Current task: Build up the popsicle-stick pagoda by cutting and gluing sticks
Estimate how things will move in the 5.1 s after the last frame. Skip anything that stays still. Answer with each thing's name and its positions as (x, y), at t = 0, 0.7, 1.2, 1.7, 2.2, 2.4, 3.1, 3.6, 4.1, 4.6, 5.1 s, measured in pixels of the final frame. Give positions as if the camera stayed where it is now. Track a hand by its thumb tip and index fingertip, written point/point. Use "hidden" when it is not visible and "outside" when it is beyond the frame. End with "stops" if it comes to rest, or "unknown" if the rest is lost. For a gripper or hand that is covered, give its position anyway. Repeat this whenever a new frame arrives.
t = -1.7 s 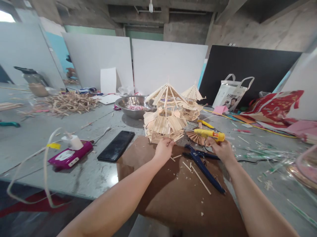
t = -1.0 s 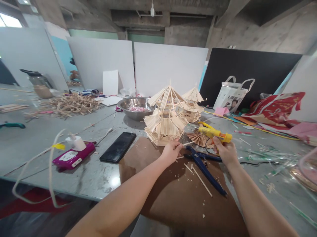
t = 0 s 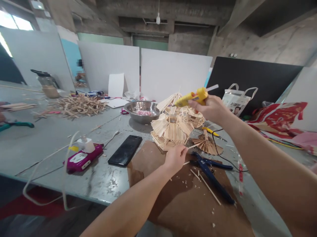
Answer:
yellow hot glue gun: (194, 98) (184, 98) (184, 98) (185, 98) (229, 125) (228, 140) (225, 142) stops
thin wooden stick: (191, 147) (190, 145) (190, 144) (190, 144) (181, 132) (163, 123) (166, 111) (167, 110) (169, 110) stops
left hand: (187, 149)/(187, 156) (186, 147)/(185, 156) (186, 147)/(184, 156) (185, 147)/(184, 156) (177, 137)/(180, 140) (164, 124)/(167, 125) (168, 113)/(171, 114) (169, 112)/(171, 114) stops
right hand: (190, 102)/(194, 110) (180, 104)/(186, 105) (181, 104)/(186, 104) (181, 105)/(187, 105) (230, 128)/(222, 132) (236, 141)/(223, 144) (232, 142)/(221, 146) stops

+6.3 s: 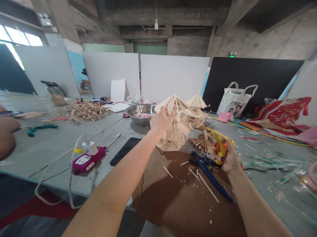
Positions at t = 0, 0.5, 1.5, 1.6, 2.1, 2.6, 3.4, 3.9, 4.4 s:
yellow hot glue gun: (221, 140) (221, 140) (227, 139) (228, 138) (227, 138) stops
thin wooden stick: (168, 172) (168, 172) (168, 172) (168, 172) (168, 172) (172, 170) (164, 117) (166, 115) (167, 115)
left hand: (173, 113)/(167, 109) (171, 114)/(167, 109) (183, 142)/(185, 141) (185, 151)/(187, 153) (172, 161)/(173, 162) (169, 170)/(168, 171) (164, 115)/(164, 119) (167, 113)/(167, 117) (167, 112)/(167, 116)
right hand: (228, 140)/(216, 145) (229, 140)/(216, 144) (235, 139)/(223, 141) (236, 140)/(225, 141) (235, 139)/(224, 141) (234, 140)/(223, 141) (232, 140)/(222, 141) stops

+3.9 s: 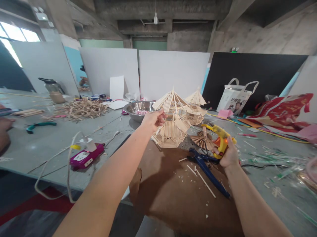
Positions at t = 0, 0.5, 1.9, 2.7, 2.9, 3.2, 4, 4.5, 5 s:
yellow hot glue gun: (222, 136) (223, 135) (222, 135) (200, 147) (198, 147) (198, 147) (199, 147) (200, 145) (202, 144)
thin wooden stick: (164, 112) (165, 112) (159, 122) (175, 138) stops
left hand: (164, 110)/(165, 114) (164, 109)/(165, 112) (162, 115)/(161, 120) (174, 140)/(175, 144) stops
right hand: (230, 137)/(219, 138) (229, 137)/(218, 139) (228, 137)/(218, 138) (198, 151)/(196, 151) (197, 152)/(195, 152) (196, 152)/(195, 152) (197, 151)/(196, 153) (198, 149)/(198, 153) (201, 147)/(200, 153)

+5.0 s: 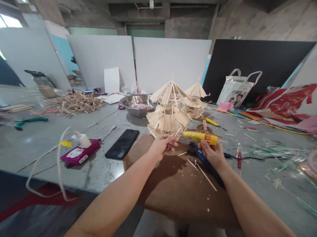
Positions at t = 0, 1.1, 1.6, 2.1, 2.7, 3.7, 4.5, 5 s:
yellow hot glue gun: (203, 138) hidden (199, 140) (202, 137) (206, 111) (174, 89) (174, 89) (226, 132)
thin wooden stick: (177, 133) (177, 133) (177, 133) (177, 133) (169, 127) (164, 125) (165, 125) (154, 121)
left hand: (175, 135)/(174, 141) (175, 135)/(175, 141) (175, 135)/(175, 140) (175, 135)/(175, 141) (168, 129)/(170, 136) (164, 127)/(166, 133) (164, 128)/(166, 133) (157, 121)/(159, 127)

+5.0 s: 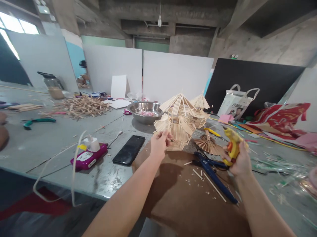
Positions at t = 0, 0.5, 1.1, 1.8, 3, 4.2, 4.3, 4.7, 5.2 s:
yellow hot glue gun: (233, 143) (228, 145) (228, 144) (228, 144) (228, 143) (226, 143) (226, 143) (226, 144) (220, 146)
thin wooden stick: (166, 128) (169, 113) (173, 111) (175, 110) (179, 105) stops
short wooden stick: (197, 174) (197, 174) (197, 174) (197, 174) (197, 174) (199, 172) (198, 172) (189, 161) (192, 152)
long wooden stick: (214, 188) (214, 188) (214, 188) (214, 188) (214, 188) (221, 186) (221, 185) (212, 175) (212, 175)
left hand: (169, 129)/(170, 134) (170, 112)/(170, 118) (173, 109)/(172, 116) (174, 108)/(173, 114) (169, 109)/(171, 116) (198, 173)/(197, 174) (195, 174)/(197, 173) (187, 159)/(190, 159) (194, 151)/(190, 153)
right hand: (243, 141)/(229, 144) (235, 144)/(225, 148) (234, 144)/(224, 148) (234, 144)/(224, 148) (234, 143)/(224, 147) (234, 143)/(223, 146) (234, 143)/(223, 147) (234, 143)/(222, 147) (222, 145)/(215, 147)

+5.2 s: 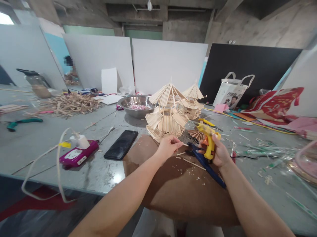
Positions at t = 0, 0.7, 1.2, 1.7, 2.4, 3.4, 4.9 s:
yellow hot glue gun: (210, 136) (203, 139) (207, 137) (207, 137) (207, 137) (207, 136) (198, 143)
short wooden stick: (183, 144) (188, 149) (158, 113) (159, 110) (160, 109) (160, 109) (175, 135)
left hand: (184, 143)/(180, 145) (187, 151)/(185, 153) (162, 117)/(162, 122) (159, 106)/(158, 110) (160, 104)/(160, 108) (159, 106)/(158, 109) (174, 137)/(173, 141)
right hand: (212, 135)/(205, 138) (203, 139)/(198, 139) (208, 137)/(203, 138) (207, 137)/(202, 139) (207, 137)/(202, 139) (208, 137)/(203, 139) (196, 147)/(195, 152)

